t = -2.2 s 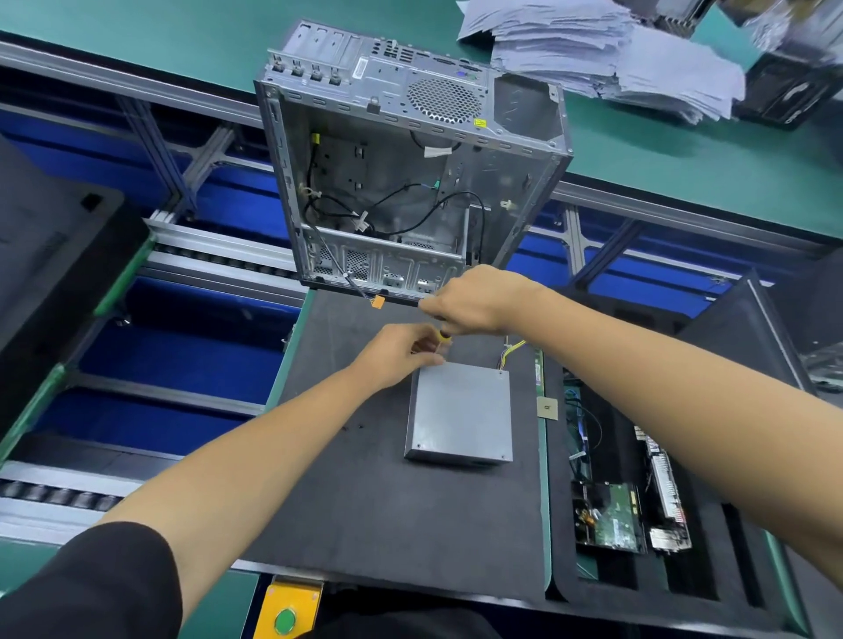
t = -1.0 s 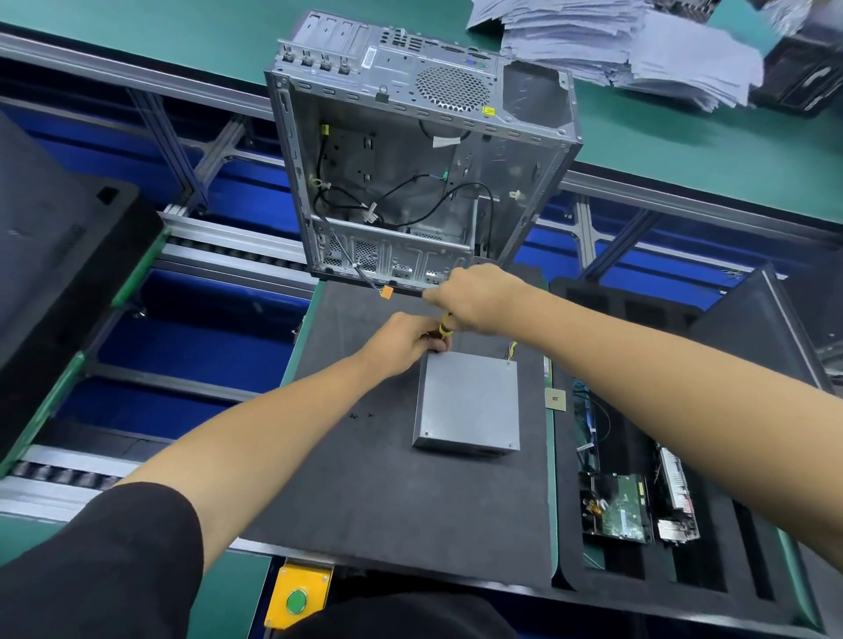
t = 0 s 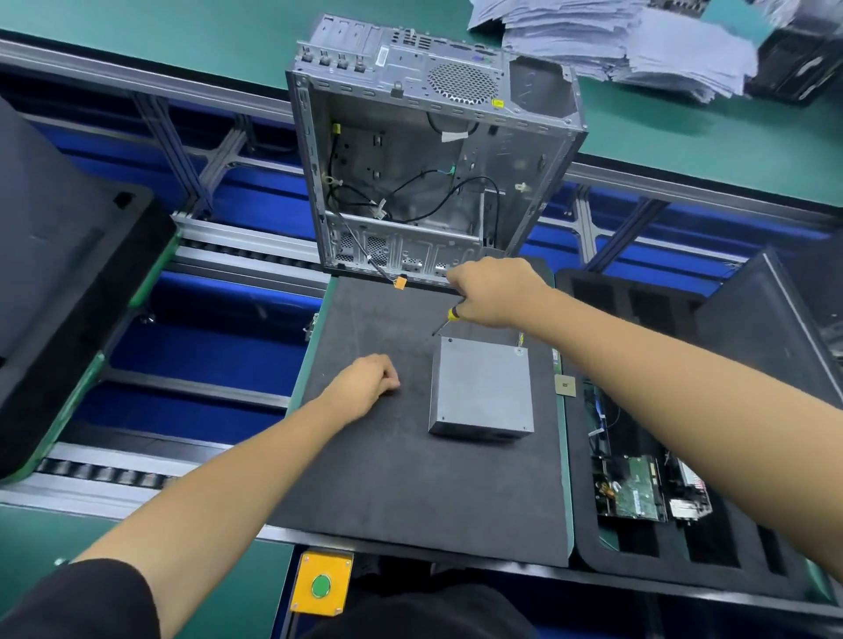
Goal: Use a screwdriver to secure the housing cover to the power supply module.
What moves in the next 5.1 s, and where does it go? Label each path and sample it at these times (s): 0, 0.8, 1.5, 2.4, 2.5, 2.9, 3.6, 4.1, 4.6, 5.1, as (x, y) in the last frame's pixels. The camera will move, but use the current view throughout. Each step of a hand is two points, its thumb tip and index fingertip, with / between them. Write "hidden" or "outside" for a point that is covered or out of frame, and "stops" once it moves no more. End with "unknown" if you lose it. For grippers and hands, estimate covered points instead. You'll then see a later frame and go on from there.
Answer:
yellow and black screwdriver: (453, 314) (531, 319) (555, 315) (548, 320) (547, 320) (544, 317) stops
small black screw: hidden (489, 340) (514, 341) hidden hidden hidden hidden hidden hidden hidden
left hand: (392, 382)/(395, 385) (482, 344)/(479, 342) (500, 344)/(506, 343) (520, 355)/(523, 342) (521, 356)/(524, 344) (519, 353)/(521, 344) (529, 347)/(523, 344) (530, 343)/(531, 343) (543, 332)/(535, 342) (536, 333)/(537, 334)
right hand: (464, 305)/(472, 296) (552, 318)/(563, 307) (576, 309)/(586, 297) (552, 300)/(559, 297) (550, 300)/(557, 296) (547, 299)/(547, 294) (536, 305)/(520, 287) (531, 310)/(523, 294) (538, 304)/(529, 294) (538, 303)/(553, 298)

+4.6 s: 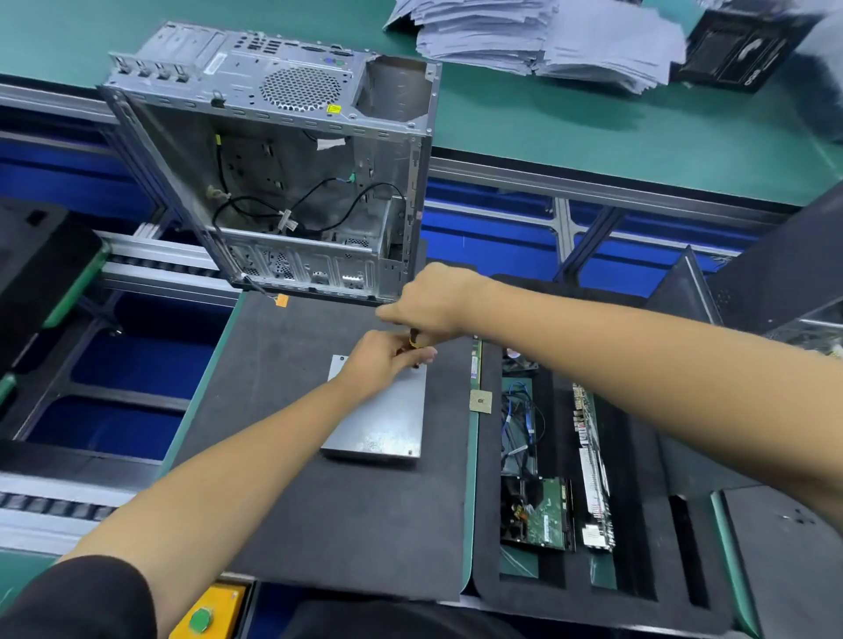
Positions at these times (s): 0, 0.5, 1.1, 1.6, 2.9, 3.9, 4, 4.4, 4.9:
left hand: (431, 350)/(427, 359) (425, 351)/(428, 351) (414, 368)/(420, 363) (416, 372)/(420, 367) (435, 345)/(426, 359) (448, 339)/(438, 348) (438, 343)/(438, 354) (449, 344)/(445, 345) (419, 370)/(420, 364)
right hand: (410, 322)/(404, 311) (412, 321)/(430, 315) (422, 315)/(412, 322) (409, 325)/(423, 315) (412, 328)/(403, 326) (415, 319)/(413, 314) (416, 324)/(416, 319) (419, 325)/(415, 319) (416, 341)/(401, 318)

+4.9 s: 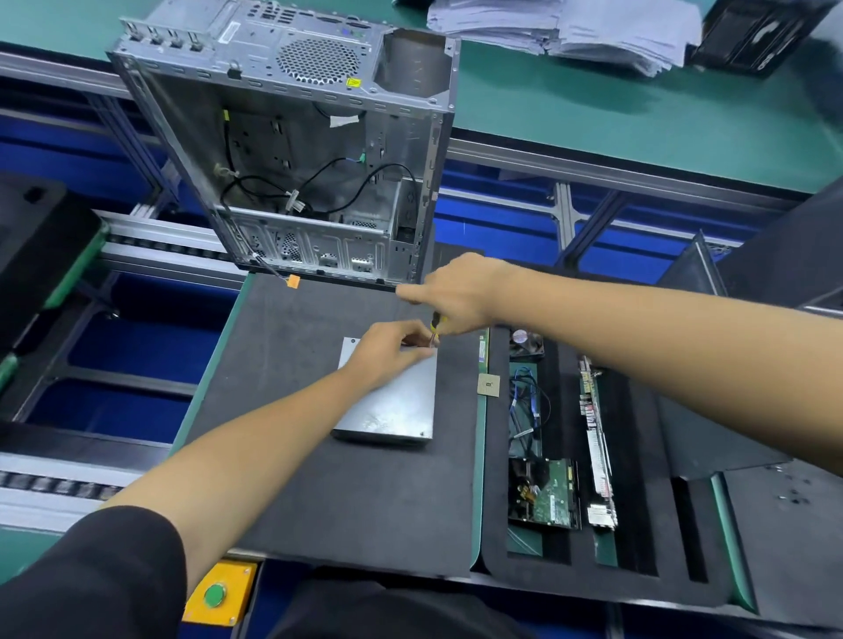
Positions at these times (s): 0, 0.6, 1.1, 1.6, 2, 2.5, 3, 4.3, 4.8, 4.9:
yellow and black screwdriver: (436, 323) (430, 337) (424, 338) (432, 333) (430, 328) hidden hidden (435, 326) stops
right hand: (431, 322)/(416, 299) (424, 317)/(423, 308) (425, 317)/(427, 310) (441, 315)/(427, 306) (422, 307)/(409, 309) (420, 321)/(419, 309) (425, 316)/(424, 306) (444, 316)/(442, 304) (429, 307)/(423, 309) (441, 315)/(437, 307)

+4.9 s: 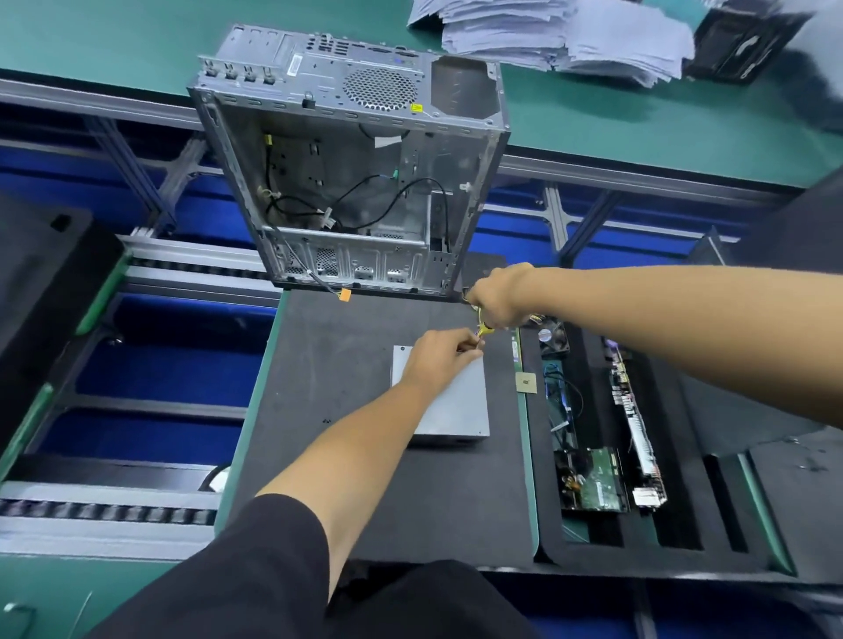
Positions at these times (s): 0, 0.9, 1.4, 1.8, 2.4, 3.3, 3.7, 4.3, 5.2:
yellow and black screwdriver: (482, 325) (482, 329) (483, 333) (452, 318) (411, 367) (407, 366) (401, 378) (412, 385) (423, 387)
small black screw: hidden hidden hidden hidden hidden (335, 402) (357, 365) (368, 381) (390, 400)
left hand: (475, 352)/(475, 347) (477, 351)/(474, 349) (478, 354)/(477, 352) (445, 341)/(445, 330) (323, 429)/(324, 420) (326, 404)/(329, 402) (354, 370)/(346, 369) (362, 382)/(358, 382) (377, 409)/(385, 406)
right hand: (493, 316)/(489, 309) (490, 307)/(484, 309) (496, 321)/(486, 312) (453, 302)/(464, 297) (420, 372)/(430, 374) (420, 377)/(426, 375) (408, 383)/(421, 382) (433, 392)/(433, 387) (439, 383)/(439, 386)

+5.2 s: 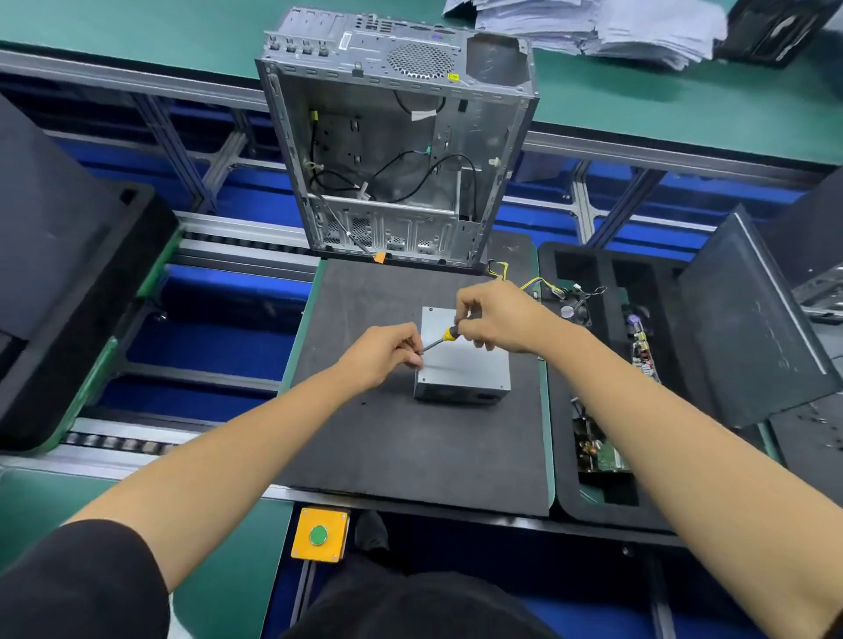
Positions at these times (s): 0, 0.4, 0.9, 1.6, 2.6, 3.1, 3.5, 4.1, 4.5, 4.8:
yellow and black screwdriver: (450, 333) (441, 349) (434, 354) stops
small black screw: (419, 352) (427, 376) hidden hidden hidden hidden hidden hidden hidden hidden
left hand: (406, 359)/(414, 357) (429, 380)/(423, 374) (432, 386)/(424, 381) (429, 386)/(423, 381) (432, 379)/(428, 370) (436, 378)/(427, 370) (426, 380)/(432, 376) (433, 382)/(429, 372) (417, 369)/(429, 371) (436, 375)/(433, 365)
right hand: (465, 330)/(465, 333) (445, 341)/(445, 336) (437, 343)/(437, 339) (425, 343)/(431, 337) (425, 339)/(442, 327) (422, 337)/(448, 323) (426, 337)/(443, 320) (424, 335)/(449, 323) (431, 333)/(434, 319) (429, 340)/(449, 324)

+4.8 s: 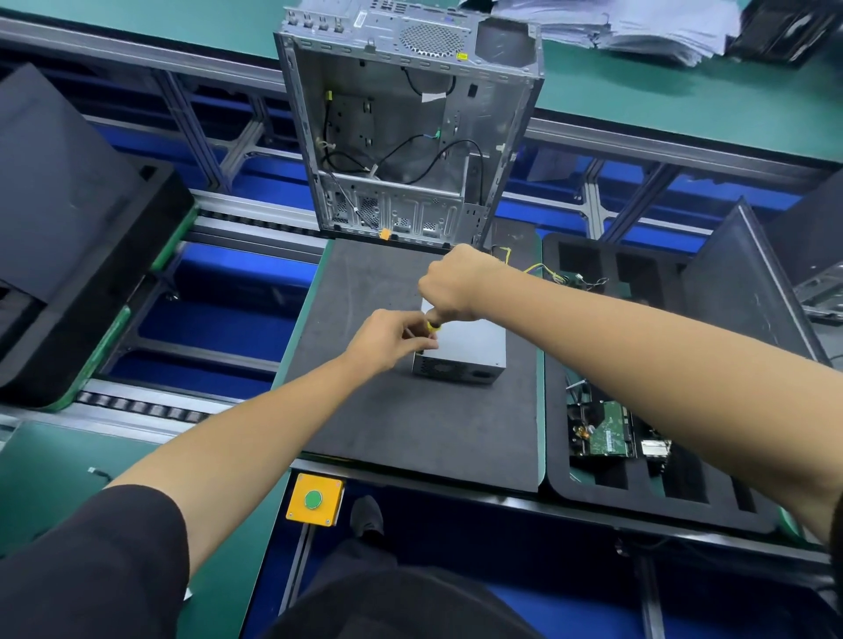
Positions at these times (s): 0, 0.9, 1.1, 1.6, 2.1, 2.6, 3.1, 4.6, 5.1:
yellow and black screwdriver: (432, 324) (425, 319) (425, 313) (431, 318) (424, 313) (422, 314) (424, 322) (485, 280) (516, 286)
small black screw: hidden (362, 375) (362, 375) (362, 375) (362, 375) (362, 375) (362, 375) (457, 318) (480, 326)
left hand: (433, 346)/(431, 337) (440, 349)/(432, 324) (431, 337)/(428, 326) (427, 337)/(430, 326) (430, 339)/(438, 323) (431, 341)/(445, 319) (436, 343)/(431, 329) (448, 325)/(448, 325) (472, 330)/(473, 325)
right hand: (427, 309)/(447, 294) (422, 307)/(433, 301) (426, 311)/(419, 294) (430, 317)/(426, 305) (428, 307)/(430, 305) (419, 305)/(418, 301) (427, 308)/(424, 310) (496, 268)/(502, 259) (526, 272)/(532, 263)

